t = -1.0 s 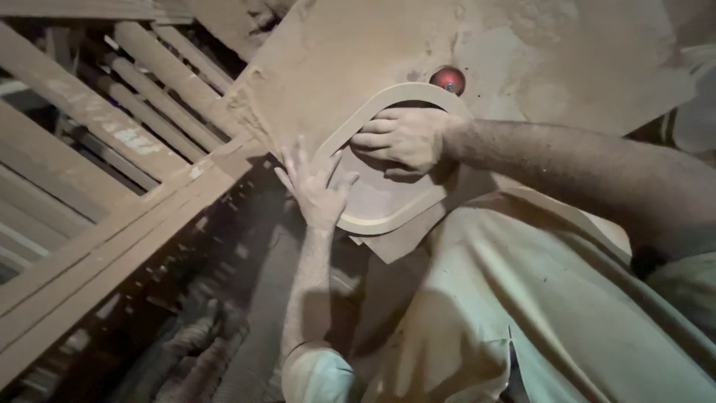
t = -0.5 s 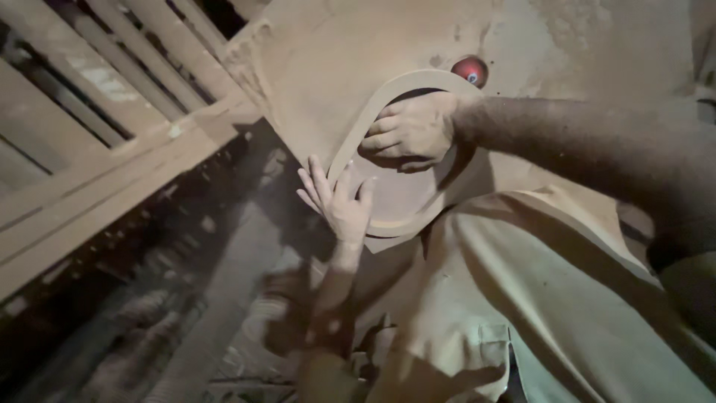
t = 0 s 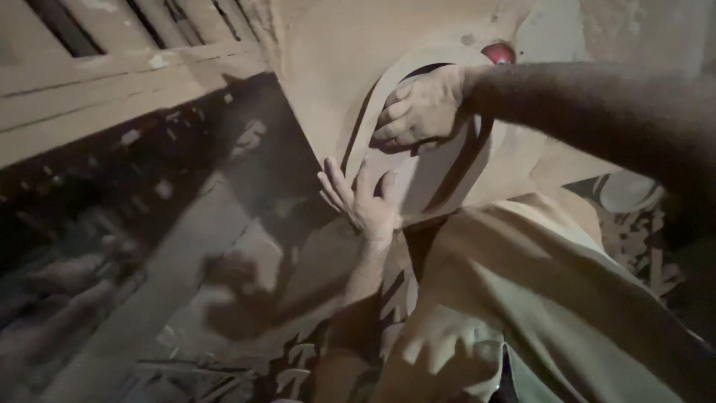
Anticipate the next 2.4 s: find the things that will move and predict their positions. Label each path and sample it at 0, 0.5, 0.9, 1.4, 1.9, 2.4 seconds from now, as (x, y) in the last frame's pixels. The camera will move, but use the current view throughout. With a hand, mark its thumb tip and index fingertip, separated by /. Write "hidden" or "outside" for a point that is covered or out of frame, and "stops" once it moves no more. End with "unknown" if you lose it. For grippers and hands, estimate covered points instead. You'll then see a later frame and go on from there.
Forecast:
left hand: (392, 173)/(366, 159) (386, 157)/(361, 138) (414, 197)/(406, 161) (402, 182)/(400, 174) (424, 200)/(405, 185) (434, 194)/(423, 190)
right hand: (416, 156)/(384, 148) (390, 113)/(397, 67) (412, 125)/(423, 80) (410, 131)/(425, 74) (405, 132)/(407, 83) (400, 125)/(390, 82)

